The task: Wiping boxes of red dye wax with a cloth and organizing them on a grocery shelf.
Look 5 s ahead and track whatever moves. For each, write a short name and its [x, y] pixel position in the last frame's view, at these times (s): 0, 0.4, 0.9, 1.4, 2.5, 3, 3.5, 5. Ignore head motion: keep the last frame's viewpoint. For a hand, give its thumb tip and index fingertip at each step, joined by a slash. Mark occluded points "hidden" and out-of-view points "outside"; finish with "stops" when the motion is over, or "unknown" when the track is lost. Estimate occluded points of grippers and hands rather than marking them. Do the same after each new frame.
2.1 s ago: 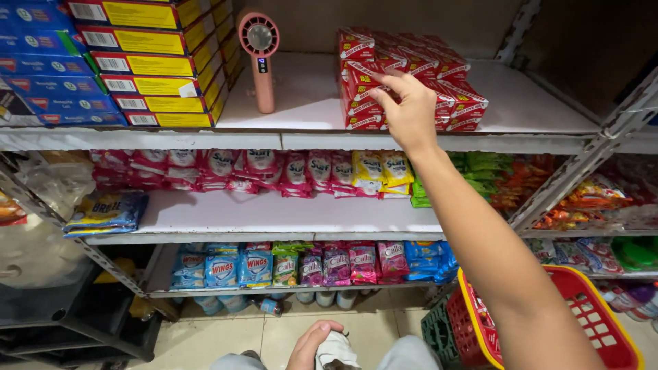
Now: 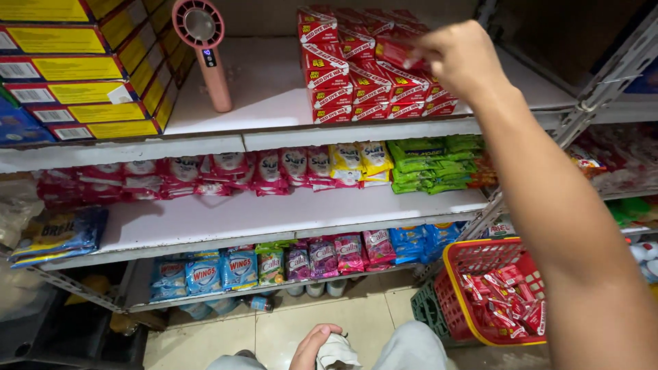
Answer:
white cloth with dark green pad: [336, 354] [341, 350] [336, 346] [336, 350] [356, 359] [353, 355] [350, 356] [326, 135]
red dye wax box: [398, 51] [424, 61] [449, 61] [449, 61] [437, 65] [382, 64] [370, 62] [377, 64]
red dye wax box: hidden hidden hidden [405, 22] [428, 37] stops
left hand: [323, 333]/[341, 333] [328, 331]/[345, 333] [324, 333]/[340, 335] [323, 331]/[341, 332] [346, 343]/[360, 348] [342, 342]/[355, 344] [335, 337]/[351, 337] [322, 111]/[319, 82]
right hand: [443, 69]/[414, 58] [456, 75]/[442, 56] [339, 26]/outside [409, 30]/[418, 12] [431, 79]/[445, 52] [374, 83]/[387, 57] [348, 81]/[374, 46] [384, 79]/[392, 49]

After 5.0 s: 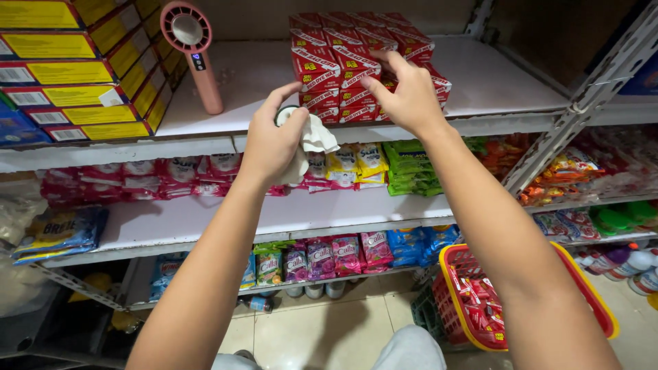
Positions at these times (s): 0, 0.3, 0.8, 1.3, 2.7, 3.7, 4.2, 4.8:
white cloth with dark green pad: [306, 139] [304, 146] [361, 294] [453, 348] outside outside outside outside
red dye wax box: hidden hidden hidden hidden [419, 356] outside outside outside
left hand: [301, 115]/[300, 88] [294, 123]/[292, 97] [357, 265]/[368, 263] [451, 313]/[459, 326] outside/[413, 353] outside outside outside
right hand: [366, 84]/[374, 55] [366, 89]/[385, 52] [458, 277]/[457, 277] [527, 343]/[523, 334] outside/[412, 348] outside/[262, 362] outside/[358, 358] outside/[421, 368]

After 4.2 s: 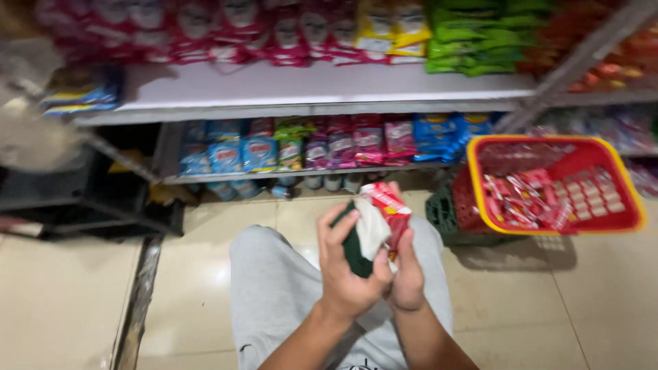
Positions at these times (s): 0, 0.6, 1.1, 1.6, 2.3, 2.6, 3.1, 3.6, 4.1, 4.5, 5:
white cloth with dark green pad: [363, 236] [441, 220] [378, 231] [327, 236] [407, 243] [419, 233] [366, 244] [341, 240] [374, 227] [420, 257] [397, 244]
red dye wax box: [389, 213] [448, 221] [393, 200] [359, 198] [427, 218] [436, 219] [388, 206] [366, 205] [395, 210] [450, 224] [429, 204]
left hand: [385, 253]/[356, 212] [457, 241]/[445, 198] [388, 240]/[369, 201] [343, 245]/[327, 213] [427, 249]/[411, 207] [440, 249]/[412, 201] [382, 245]/[362, 225] [369, 249]/[344, 219] [404, 235]/[388, 205] [445, 273]/[437, 240] [424, 259]/[409, 226]
right hand: [409, 228]/[388, 192] [466, 244]/[444, 218] [411, 218]/[388, 189] [386, 204]/[358, 178] [454, 237]/[440, 188] [464, 238]/[445, 195] [412, 216]/[393, 176] [390, 213]/[367, 179] [414, 228]/[387, 194] [476, 243]/[446, 211] [460, 221]/[434, 178]

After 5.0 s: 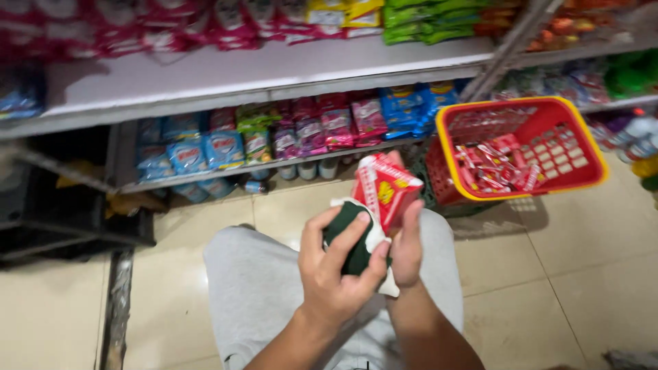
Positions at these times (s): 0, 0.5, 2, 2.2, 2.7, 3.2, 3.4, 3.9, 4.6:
white cloth with dark green pad: [355, 236] [256, 237] [297, 254] [193, 290] [118, 362] [142, 329] [86, 357] outside [173, 352]
red dye wax box: [387, 191] [300, 209] [333, 206] [243, 251] [142, 286] [168, 256] [140, 293] outside [170, 294]
left hand: [384, 248]/[365, 217] [292, 237]/[256, 213] [313, 257]/[293, 226] [211, 285]/[177, 259] [132, 349]/[91, 334] [162, 323]/[119, 306] [107, 350]/[70, 333] outside [189, 334]/[162, 317]
right hand: [417, 206]/[390, 164] [326, 223]/[292, 195] [357, 197]/[336, 165] [245, 244]/[236, 208] [139, 295]/[132, 236] [161, 262]/[163, 206] [135, 301]/[136, 233] outside/[16, 333] [168, 297]/[163, 236]

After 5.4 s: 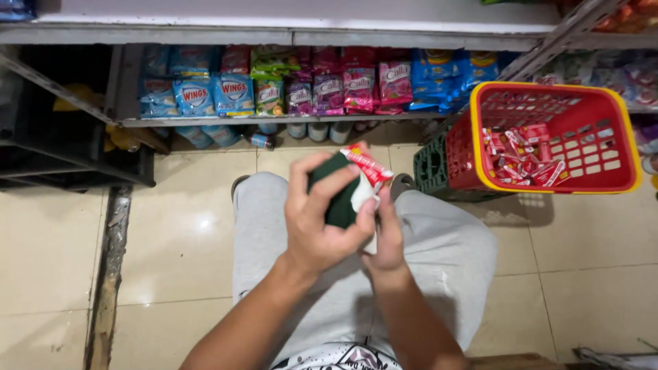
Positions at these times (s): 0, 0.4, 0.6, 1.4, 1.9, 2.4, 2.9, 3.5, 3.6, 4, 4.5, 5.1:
white cloth with dark green pad: [344, 192] [330, 220] [256, 227] [125, 273] [287, 232] [350, 245] [262, 263] [160, 311] [170, 310] [233, 253] [355, 206] [370, 208]
red dye wax box: [368, 171] [366, 170] [285, 182] [185, 230] [324, 204] [387, 203] [299, 192] [200, 252] [209, 247] [287, 233] [380, 210] [389, 183]
left hand: [373, 203]/[357, 169] [354, 225]/[339, 195] [286, 230]/[260, 201] [167, 264]/[105, 247] [314, 240]/[286, 206] [373, 257]/[354, 222] [293, 267]/[256, 242] [175, 309]/[148, 283] [190, 310]/[160, 285] [257, 274]/[237, 232] [371, 210]/[363, 175] [402, 227]/[388, 187]
right hand: [389, 196]/[372, 167] [396, 175]/[370, 135] [305, 197]/[282, 155] [203, 250]/[182, 206] [355, 210]/[326, 170] [434, 209]/[395, 161] [326, 218]/[309, 183] [209, 242]/[179, 217] [216, 234]/[201, 207] [293, 223]/[268, 192] [405, 214]/[386, 186] [412, 209]/[381, 205]

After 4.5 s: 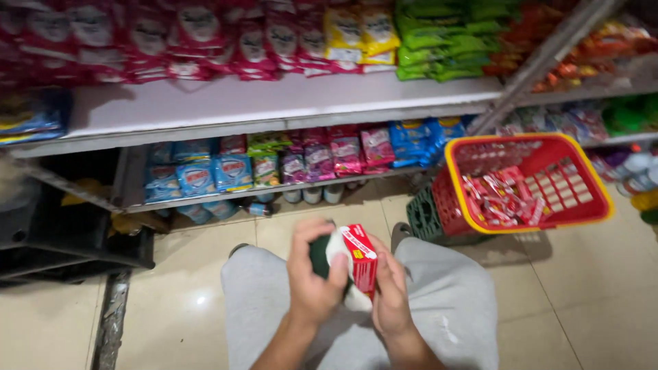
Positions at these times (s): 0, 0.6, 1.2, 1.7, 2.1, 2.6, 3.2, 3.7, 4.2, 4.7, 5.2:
white cloth with dark green pad: [332, 258] [344, 258] [251, 310] [263, 291] [328, 273] [367, 285] [298, 290] [267, 285] [299, 279] [318, 263] [291, 255]
red dye wax box: [360, 258] [362, 232] [289, 255] [309, 244] [357, 246] [390, 244] [330, 240] [309, 233] [350, 245] [359, 257] [334, 272]
left hand: [346, 260]/[335, 229] [375, 271]/[356, 237] [261, 304]/[249, 271] [278, 292]/[258, 260] [342, 281]/[324, 240] [388, 297]/[373, 258] [327, 298]/[303, 269] [302, 283]/[281, 266] [333, 281]/[313, 260] [341, 281]/[335, 244] [314, 267]/[302, 239]
right hand: [382, 258]/[362, 235] [388, 253]/[359, 254] [320, 233]/[295, 224] [354, 229]/[312, 215] [384, 248]/[352, 233] [422, 248]/[373, 208] [377, 224]/[315, 203] [350, 213]/[295, 218] [399, 227]/[337, 222] [363, 307]/[354, 218] [327, 332]/[324, 225]

